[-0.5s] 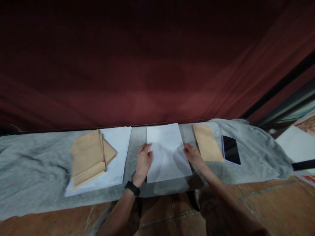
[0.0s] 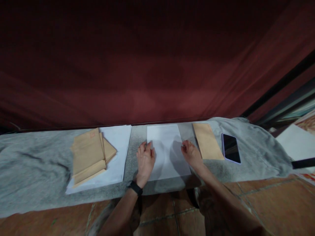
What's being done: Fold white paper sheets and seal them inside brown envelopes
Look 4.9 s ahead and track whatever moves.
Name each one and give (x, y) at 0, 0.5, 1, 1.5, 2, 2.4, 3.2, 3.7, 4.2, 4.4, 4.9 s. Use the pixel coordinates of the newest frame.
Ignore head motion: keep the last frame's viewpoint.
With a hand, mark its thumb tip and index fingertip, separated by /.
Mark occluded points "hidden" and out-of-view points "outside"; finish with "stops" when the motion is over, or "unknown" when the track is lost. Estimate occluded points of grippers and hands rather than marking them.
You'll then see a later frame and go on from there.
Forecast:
left hand: (152, 151)/(152, 144) (162, 161)/(162, 149) (157, 159)/(150, 149) (156, 152)/(152, 142) (162, 144)/(162, 136) (155, 142)/(151, 135) (162, 162)/(164, 149) (159, 165)/(152, 152) (154, 163)/(149, 151) (163, 161)/(162, 149) (167, 142)/(167, 135)
right hand: (182, 148)/(180, 145) (163, 160)/(162, 150) (173, 157)/(176, 146) (175, 150)/(177, 141) (163, 140)/(163, 135) (169, 138)/(172, 131) (165, 163)/(164, 151) (173, 162)/(175, 149) (179, 158)/(182, 146) (174, 154)/(173, 144) (167, 148)/(165, 140)

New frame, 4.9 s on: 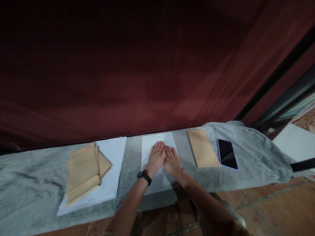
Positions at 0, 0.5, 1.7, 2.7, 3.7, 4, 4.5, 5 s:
left hand: (162, 151)/(163, 144) (157, 142)/(153, 136) (158, 165)/(158, 155) (163, 166)/(160, 156) (159, 171)/(158, 159) (161, 174)/(158, 162) (153, 175)/(146, 163) (142, 170)/(147, 161)
right hand: (163, 158)/(161, 149) (161, 157)/(161, 148) (161, 154)/(159, 147) (162, 141)/(164, 135) (167, 162)/(166, 151) (168, 168)/(168, 157) (179, 170)/(180, 158) (182, 162)/(179, 154)

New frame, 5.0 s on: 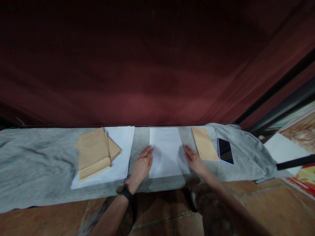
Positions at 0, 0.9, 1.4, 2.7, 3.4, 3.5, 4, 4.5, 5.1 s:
left hand: (149, 158)/(153, 150) (162, 149)/(160, 141) (162, 149)/(157, 141) (165, 149)/(165, 140) (155, 148)/(151, 141) (154, 148)/(149, 141) (164, 162)/(166, 149) (168, 163)/(166, 152) (169, 165)/(166, 154)
right hand: (186, 154)/(183, 148) (163, 136)/(164, 130) (172, 135)/(174, 130) (168, 147)/(166, 140) (175, 145)/(177, 138) (176, 145)/(179, 138) (166, 161)/(165, 150) (171, 160)/(169, 150) (174, 159)/(174, 148)

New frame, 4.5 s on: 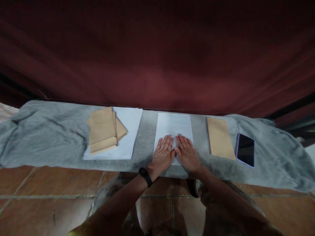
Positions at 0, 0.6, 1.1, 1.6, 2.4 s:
left hand: (173, 151)/(173, 139) (174, 154)/(173, 142) (164, 147)/(160, 136) (170, 136)/(168, 127) (167, 131)/(163, 123)
right hand: (176, 149)/(176, 138) (180, 148)/(181, 137) (184, 146)/(188, 135) (178, 136)/(178, 127) (182, 130)/(184, 123)

